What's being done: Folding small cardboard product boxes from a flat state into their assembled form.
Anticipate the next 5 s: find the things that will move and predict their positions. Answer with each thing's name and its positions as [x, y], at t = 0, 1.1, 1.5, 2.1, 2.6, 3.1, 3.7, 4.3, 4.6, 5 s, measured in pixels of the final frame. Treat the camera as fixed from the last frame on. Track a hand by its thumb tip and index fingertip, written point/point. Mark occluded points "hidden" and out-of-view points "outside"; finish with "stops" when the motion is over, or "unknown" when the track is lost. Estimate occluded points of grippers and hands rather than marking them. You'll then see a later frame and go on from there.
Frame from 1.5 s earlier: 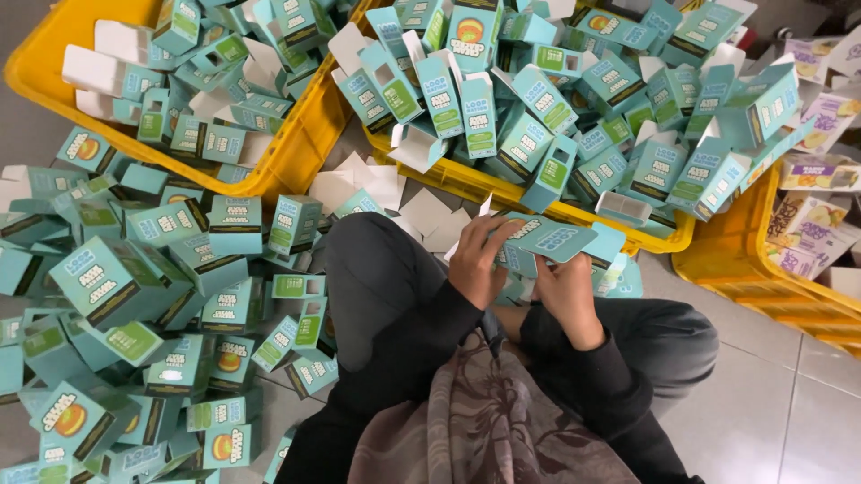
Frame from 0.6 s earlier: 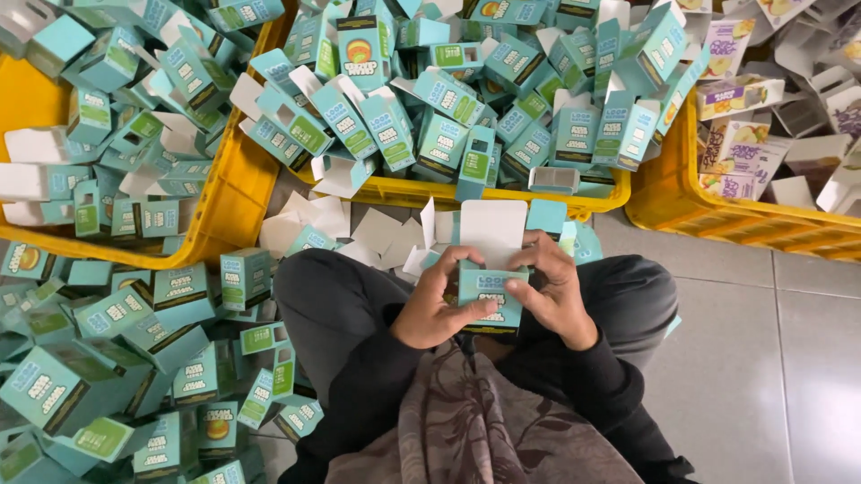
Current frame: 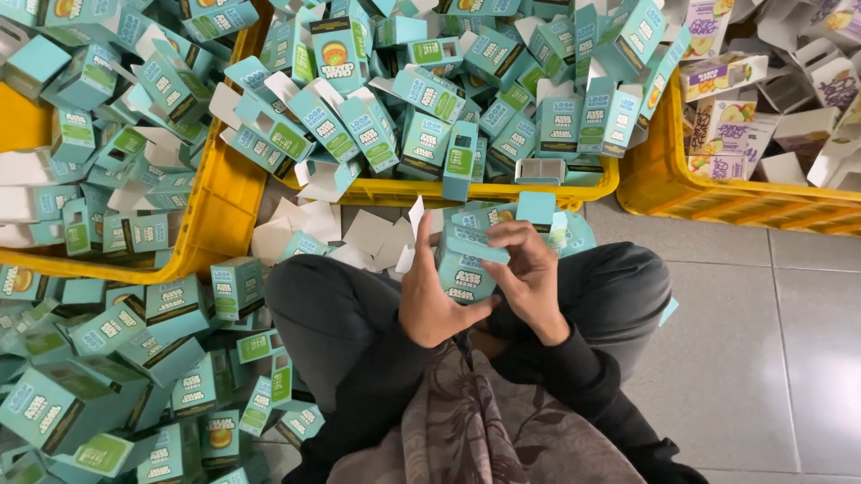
teal cardboard product box: [468, 266] [462, 281] [342, 281] [224, 395] stops
teal cardboard product box: [326, 179] [326, 179] [326, 179] [311, 160] [315, 238] [268, 226] [270, 235] [266, 229] [309, 229] [458, 264]
white cardboard insert: hidden hidden hidden hidden hidden [361, 230] [386, 226] [638, 265] [632, 265] [630, 277]
left hand: [502, 299]/[426, 214] [482, 311]/[430, 213] [383, 305]/[313, 245] [251, 362]/[174, 365] [376, 212]/[278, 205] [296, 243]/[276, 237] [278, 253]/[252, 239] [278, 257]/[260, 234] [318, 261]/[303, 234] [448, 294]/[456, 272]
right hand: [483, 259]/[490, 246] [463, 276]/[450, 241] [422, 234]/[404, 199] [343, 208]/[331, 180] [359, 337]/[337, 286] [375, 249]/[367, 237] [402, 233]/[405, 245] [642, 288]/[648, 290] [638, 287]/[649, 253] [636, 286]/[645, 276]

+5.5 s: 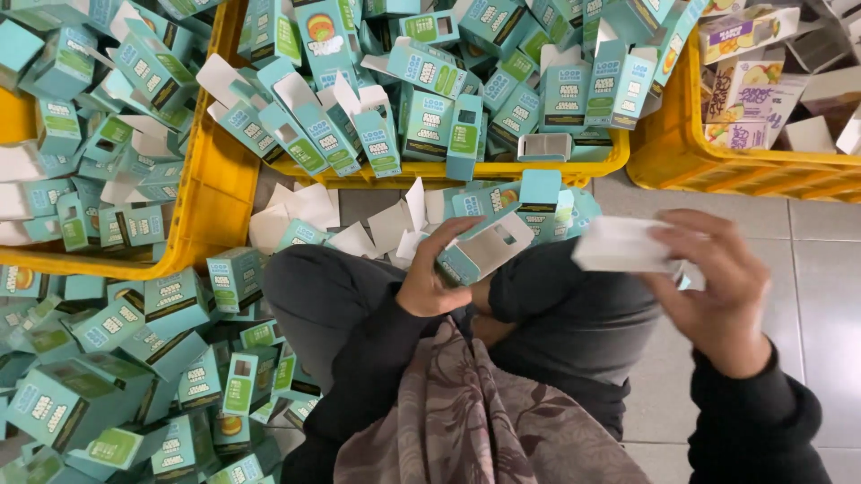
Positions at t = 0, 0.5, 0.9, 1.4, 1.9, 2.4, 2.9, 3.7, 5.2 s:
teal cardboard product box: [482, 250] [464, 243] [446, 254] [432, 260] [463, 265] [465, 273] [459, 250] [452, 251] [221, 362]
left hand: [471, 291]/[486, 224] [470, 271]/[465, 204] [466, 275]/[439, 211] [468, 281]/[422, 204] [443, 289]/[458, 233] [468, 261]/[452, 242] [493, 271]/[391, 200] [483, 272]/[382, 200] [189, 350]/[178, 330]
right hand: [644, 267]/[657, 234] [496, 273]/[481, 265] [465, 249]/[460, 256] [447, 258]/[432, 261] [489, 247]/[495, 181] [490, 248]/[485, 237] [487, 237]/[484, 231] [467, 243]/[455, 215] [501, 259]/[492, 236]

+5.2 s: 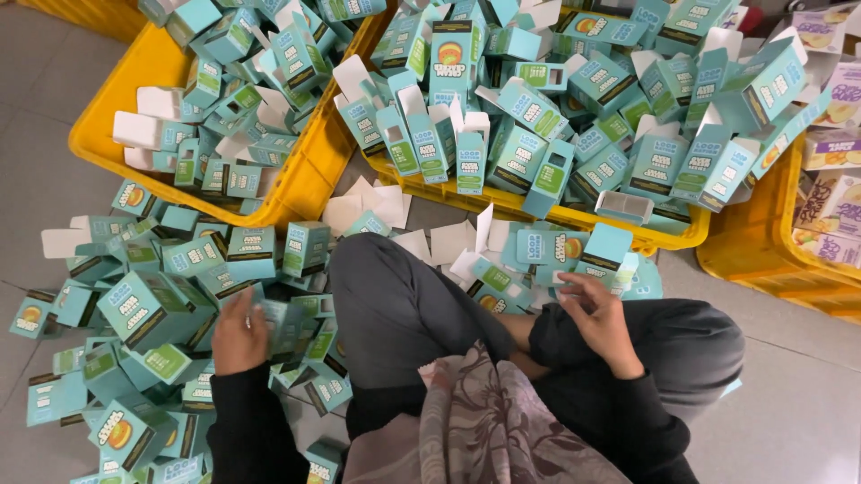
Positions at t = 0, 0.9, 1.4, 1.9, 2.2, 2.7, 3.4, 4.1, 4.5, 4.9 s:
teal cardboard product box: [281, 327] [261, 339] stops
teal cardboard product box: [397, 140] [398, 136] [416, 135] [417, 137] [413, 135] [415, 138] [464, 220] [481, 240] [478, 235] [471, 235]
white cardboard insert: hidden hidden hidden [444, 229] [473, 216] [702, 316] [723, 317] [497, 249] [493, 237] [476, 230]
left hand: [257, 309]/[252, 289] [411, 143]/[388, 137] [422, 154]/[400, 147] [430, 152]/[400, 134] [431, 145]/[403, 130] [430, 150]/[412, 133] [482, 234]/[437, 192] [505, 240]/[470, 219] [497, 237]/[470, 203] [470, 219]/[449, 204]
right hand: [561, 298]/[558, 274] [458, 274]/[453, 271] [447, 243]/[443, 232] [463, 224]/[462, 212] [493, 222]/[497, 200] [735, 316]/[731, 292] [727, 343]/[747, 317] [489, 265]/[489, 239] [495, 258]/[492, 228] [478, 249]/[467, 222]

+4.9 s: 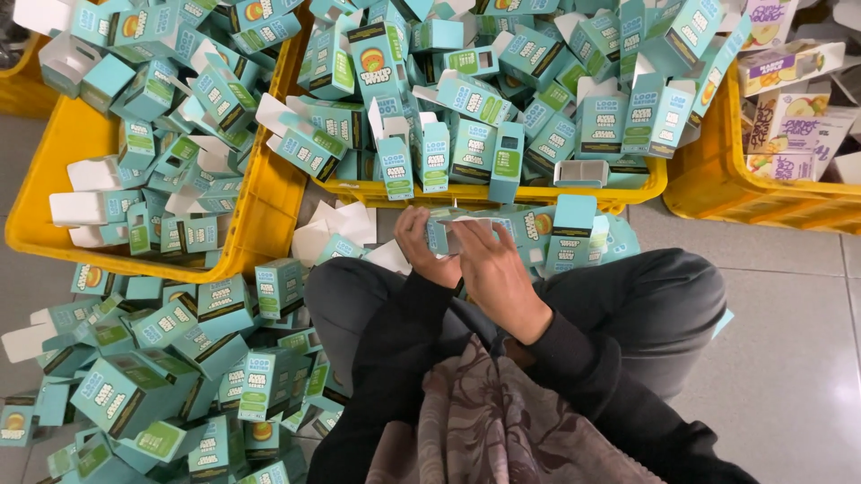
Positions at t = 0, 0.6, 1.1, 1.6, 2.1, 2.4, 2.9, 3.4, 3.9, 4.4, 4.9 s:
teal cardboard product box: [455, 234] [449, 233] [448, 234] [482, 238] [515, 279] [515, 271] [509, 258] [514, 257] [520, 260] [520, 259] [515, 253]
left hand: [451, 217]/[426, 207] [437, 225]/[423, 210] [456, 226]/[424, 212] [514, 262]/[458, 209] [493, 265]/[494, 240] [484, 254]/[462, 213] [521, 284]/[461, 206] [526, 285]/[458, 204] [527, 288]/[475, 207] [529, 292]/[470, 204] [528, 281]/[459, 201]
right hand: [464, 247]/[448, 222] [466, 233]/[444, 225] [449, 235]/[453, 225] [503, 252]/[509, 210] [528, 254]/[523, 243] [523, 244]/[539, 217] [510, 233]/[509, 225] [515, 229]/[505, 211] [511, 227]/[507, 214] [516, 230]/[513, 219] [542, 231]/[530, 187]

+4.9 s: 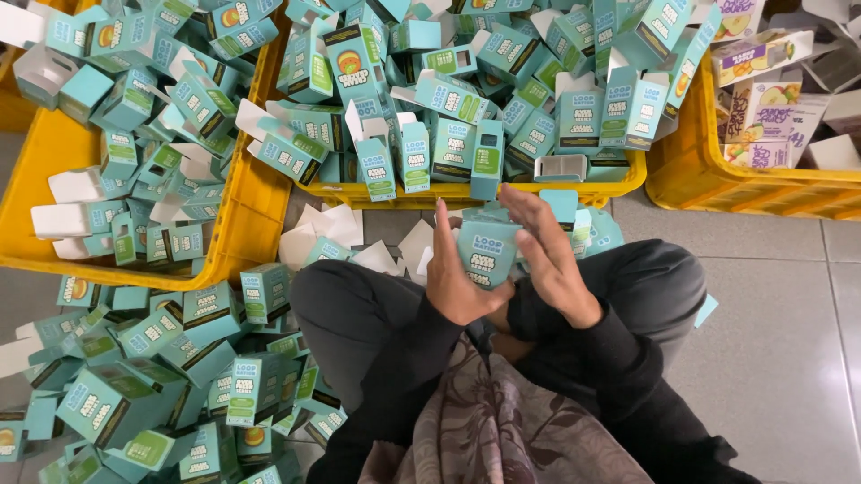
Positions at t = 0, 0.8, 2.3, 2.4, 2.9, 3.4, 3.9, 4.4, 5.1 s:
teal cardboard product box: [487, 250] [487, 273] [268, 335] stops
teal cardboard product box: [287, 157] [287, 157] [287, 157] [287, 157] [289, 142] [287, 220] [270, 226] [263, 232] [263, 236]
white cardboard insert: hidden hidden hidden hidden hidden hidden hidden [375, 241] [531, 248]
left hand: [511, 278]/[440, 200] [505, 297]/[477, 233] [261, 283]/[208, 266] [280, 242]/[212, 227] [324, 149]/[277, 148] [347, 195]/[269, 205] [310, 209]/[257, 217] [308, 209]/[255, 218] [303, 222]/[268, 226]
right hand: [521, 228]/[508, 184] [492, 267]/[492, 245] [504, 266]/[492, 252] [494, 267]/[483, 253] [512, 290]/[505, 278] [439, 264]/[432, 253] [370, 266]/[367, 245] [386, 230]/[389, 222] [549, 234]/[548, 216]

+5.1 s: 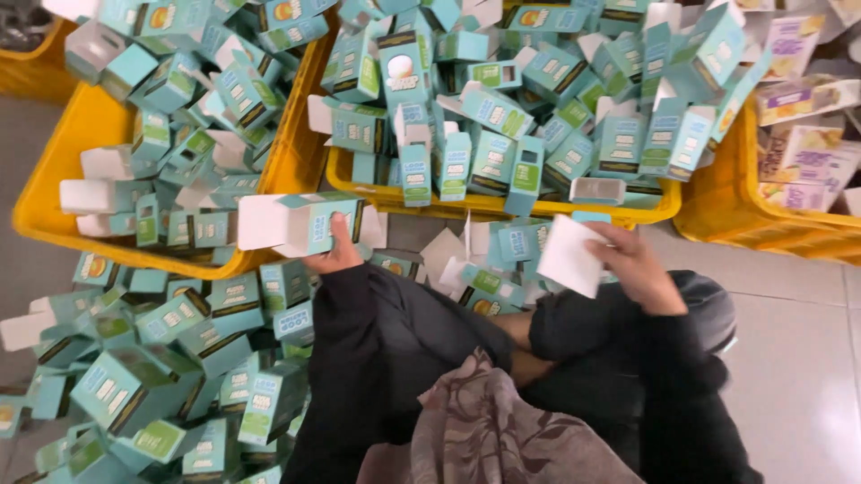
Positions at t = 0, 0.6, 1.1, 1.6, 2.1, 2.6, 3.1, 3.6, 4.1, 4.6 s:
teal cardboard product box: [313, 223] [338, 222] [466, 229] [528, 228] [519, 233] [517, 237] [507, 236] [505, 233] [506, 233] [543, 272]
white cardboard insert: [572, 255] [710, 301] [722, 297] [720, 287] [728, 298] [541, 243] [508, 252] hidden hidden hidden
left hand: [347, 213]/[311, 214] [346, 219]/[325, 211] [465, 234]/[437, 212] [529, 252]/[507, 215] [530, 250]/[502, 217] [524, 237]/[505, 222] [525, 250]/[501, 219] [509, 240]/[494, 219] [517, 257]/[494, 217] [542, 277]/[496, 220]
right hand: [593, 243]/[591, 225] [738, 306]/[730, 288] [723, 317]/[740, 283] [740, 312]/[741, 304] [732, 322]/[740, 288] [572, 252]/[535, 239] [524, 256]/[518, 245] [509, 248]/[490, 245] [502, 253]/[491, 238] [555, 276]/[565, 226]

